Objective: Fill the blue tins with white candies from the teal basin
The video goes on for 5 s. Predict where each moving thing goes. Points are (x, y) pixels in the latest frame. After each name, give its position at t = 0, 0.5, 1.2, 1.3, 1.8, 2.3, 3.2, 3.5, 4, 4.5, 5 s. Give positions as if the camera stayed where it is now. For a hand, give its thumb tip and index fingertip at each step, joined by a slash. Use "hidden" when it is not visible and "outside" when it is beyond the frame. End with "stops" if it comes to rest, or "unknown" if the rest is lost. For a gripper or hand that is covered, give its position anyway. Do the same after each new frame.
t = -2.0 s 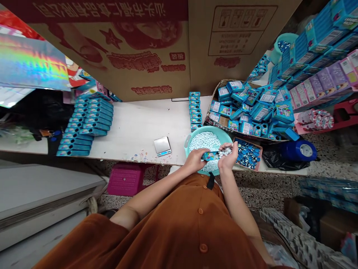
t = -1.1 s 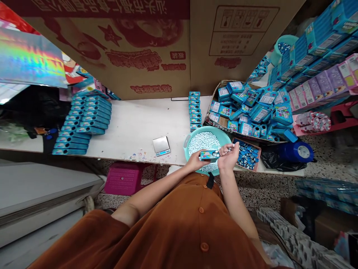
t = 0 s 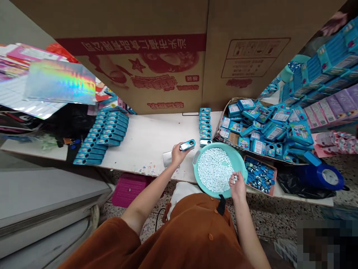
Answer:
blue candy tin: (187, 145) (189, 121) (192, 115) stops
blue candy tin: hidden hidden hidden hidden (255, 129) (205, 152) (183, 161) (177, 165) (185, 172) (196, 174) (191, 174)
left hand: (190, 150)/(186, 144) (189, 125)/(187, 121) (217, 124)/(220, 117) (233, 129)/(237, 123) (254, 133)/(252, 129) (206, 155)/(202, 149) (178, 160)/(181, 158) (175, 174)/(177, 163) (188, 179)/(185, 168) (201, 182)/(193, 170) (191, 175)/(193, 165)
right hand: (239, 170)/(234, 173) (230, 171)/(228, 173) (216, 169)/(215, 172) (217, 170)/(215, 170) (227, 175)/(226, 171) (217, 159)/(219, 154) (209, 173)/(208, 173) (218, 175)/(220, 171) (220, 166)/(221, 162) (213, 166)/(214, 163) (210, 166)/(210, 166)

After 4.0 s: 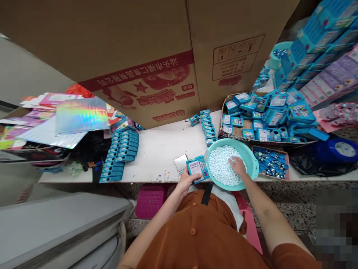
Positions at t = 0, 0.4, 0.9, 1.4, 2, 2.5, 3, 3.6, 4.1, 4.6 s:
blue candy tin: (197, 169) (208, 169) (204, 168) (206, 167) (224, 169) (229, 167) stops
handful of white candies: hidden hidden hidden (230, 166) (239, 160) (243, 158) stops
left hand: (202, 174)/(197, 165) (214, 175)/(205, 167) (203, 169)/(204, 161) (195, 156)/(209, 153) (228, 174)/(222, 165) (232, 171)/(228, 162) (233, 171)/(229, 161) stops
right hand: (229, 160)/(231, 157) (223, 161)/(224, 159) (220, 162)/(221, 162) (229, 157)/(225, 159) (241, 152)/(240, 154) (247, 149)/(243, 152) (247, 147)/(244, 153) (247, 147)/(242, 152) stops

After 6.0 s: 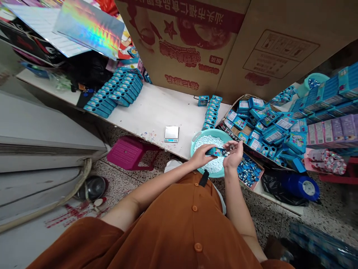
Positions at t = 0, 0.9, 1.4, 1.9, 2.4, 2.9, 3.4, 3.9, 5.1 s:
blue candy tin: (215, 152) (215, 153) (210, 151) (203, 154) (206, 149) (211, 151) (213, 151) (214, 152) (215, 154)
left hand: (218, 158)/(219, 147) (217, 160)/(216, 150) (211, 156)/(210, 148) (204, 159)/(202, 152) (206, 153)/(204, 146) (209, 155)/(210, 148) (212, 156)/(214, 148) (214, 157)/(215, 147) (216, 158)/(216, 150)
right hand: (243, 143)/(231, 144) (241, 142)/(229, 143) (234, 147)/(226, 149) (211, 153)/(215, 151) (215, 150)/(211, 154) (238, 141)/(231, 142) (239, 141)/(229, 143) (240, 143)/(230, 145) (241, 141)/(232, 144)

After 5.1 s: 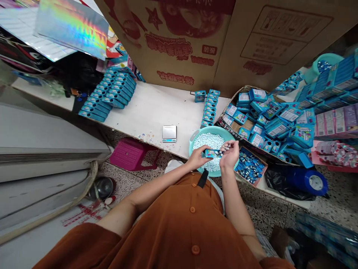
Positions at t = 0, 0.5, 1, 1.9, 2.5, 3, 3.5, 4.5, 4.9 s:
blue candy tin: (212, 154) (213, 152) (215, 156) (187, 122) (198, 99) stops
blue candy tin: hidden hidden hidden hidden hidden hidden hidden (230, 126) (207, 127)
left hand: (213, 158)/(213, 149) (214, 158)/(213, 150) (216, 160)/(214, 151) (188, 127)/(186, 121) (197, 102)/(195, 96) (218, 107)/(219, 99) unknown
right hand: (240, 140)/(230, 143) (240, 143)/(230, 148) (245, 143)/(238, 148) (223, 152)/(220, 154) (211, 158)/(210, 160) (214, 156)/(213, 157) (219, 151)/(221, 149) (218, 145)/(222, 143) (207, 140)/(208, 138)

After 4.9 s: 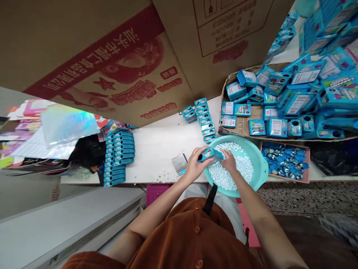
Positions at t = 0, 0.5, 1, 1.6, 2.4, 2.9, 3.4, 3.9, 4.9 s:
blue candy tin: (210, 156) (201, 162) (208, 168) (219, 174) stops
left hand: (212, 159)/(209, 148) (204, 166)/(197, 156) (209, 174)/(207, 163) (219, 179)/(227, 172) (223, 178)/(228, 170) stops
right hand: (220, 156)/(219, 151) (216, 164)/(219, 164) unknown

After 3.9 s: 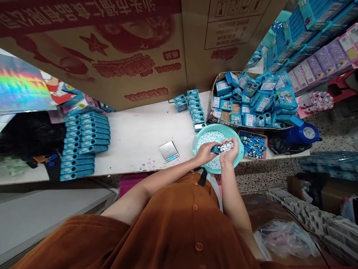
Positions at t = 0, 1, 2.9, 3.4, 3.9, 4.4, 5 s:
blue candy tin: (214, 149) (214, 150) (207, 147) (209, 152) stops
left hand: (217, 153)/(221, 145) (217, 154)/(221, 146) (208, 151)/(207, 144) (210, 155)/(214, 149) (212, 156)/(215, 149) stops

